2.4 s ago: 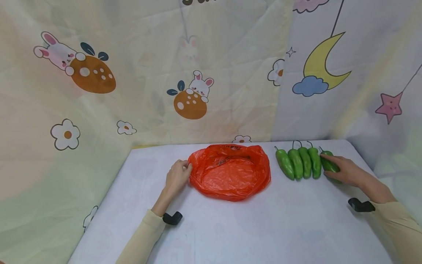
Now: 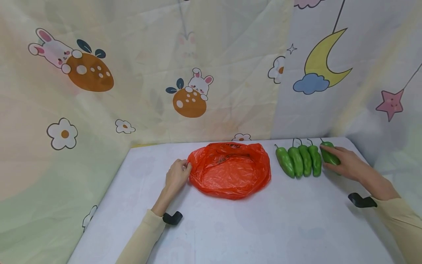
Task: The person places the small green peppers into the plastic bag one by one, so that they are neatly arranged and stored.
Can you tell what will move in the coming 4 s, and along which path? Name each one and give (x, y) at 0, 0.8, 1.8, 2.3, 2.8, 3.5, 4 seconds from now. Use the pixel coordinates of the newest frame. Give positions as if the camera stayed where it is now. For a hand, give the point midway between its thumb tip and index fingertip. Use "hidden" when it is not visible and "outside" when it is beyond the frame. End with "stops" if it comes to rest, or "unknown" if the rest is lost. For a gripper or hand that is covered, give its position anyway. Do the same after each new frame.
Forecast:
dark green pepper: (331, 156) (323, 152) (311, 151) (301, 150) (292, 150) (278, 150) (263, 152)
right hand: (327, 156) (319, 153) (306, 153) (297, 152) (287, 152) (273, 152) (259, 155)

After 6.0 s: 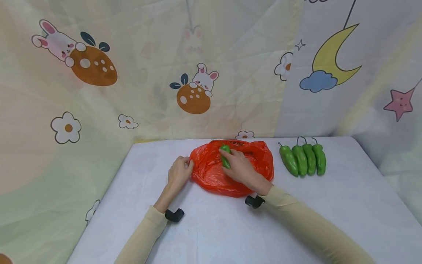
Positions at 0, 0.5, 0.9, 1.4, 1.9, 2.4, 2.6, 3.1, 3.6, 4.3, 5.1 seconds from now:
dark green pepper: (226, 158) (218, 160) (213, 163) stops
right hand: (222, 160) (214, 160) (209, 161) (207, 163) (207, 164) (211, 162) (214, 160) (228, 155) (250, 153) (277, 149) (310, 152)

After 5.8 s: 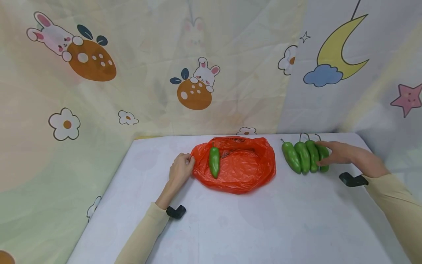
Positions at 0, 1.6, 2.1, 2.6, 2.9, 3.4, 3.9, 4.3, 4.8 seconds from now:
slender green pepper: (324, 157) (329, 157) (330, 154) (330, 151) (329, 149) (326, 146) (321, 144) (313, 144) (302, 145)

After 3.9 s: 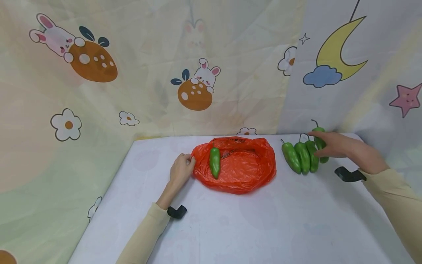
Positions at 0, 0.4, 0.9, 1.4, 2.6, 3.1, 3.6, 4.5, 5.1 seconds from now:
slender green pepper: (321, 144) (313, 144) (302, 146) (287, 147) (252, 153) (238, 160) (229, 162) stops
right hand: (315, 145) (308, 145) (295, 148) (279, 151) (245, 156) (231, 163) (224, 162) (221, 160) (222, 159)

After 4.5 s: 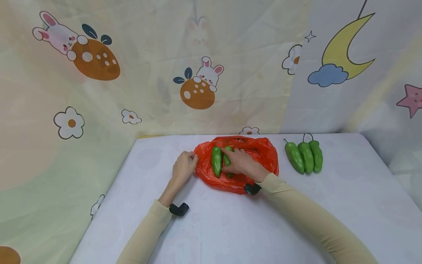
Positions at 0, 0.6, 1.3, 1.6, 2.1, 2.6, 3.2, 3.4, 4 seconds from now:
right hand: (223, 160) (224, 158) (228, 156) (232, 154) (241, 153) (253, 153) (272, 148) (278, 149) (301, 148)

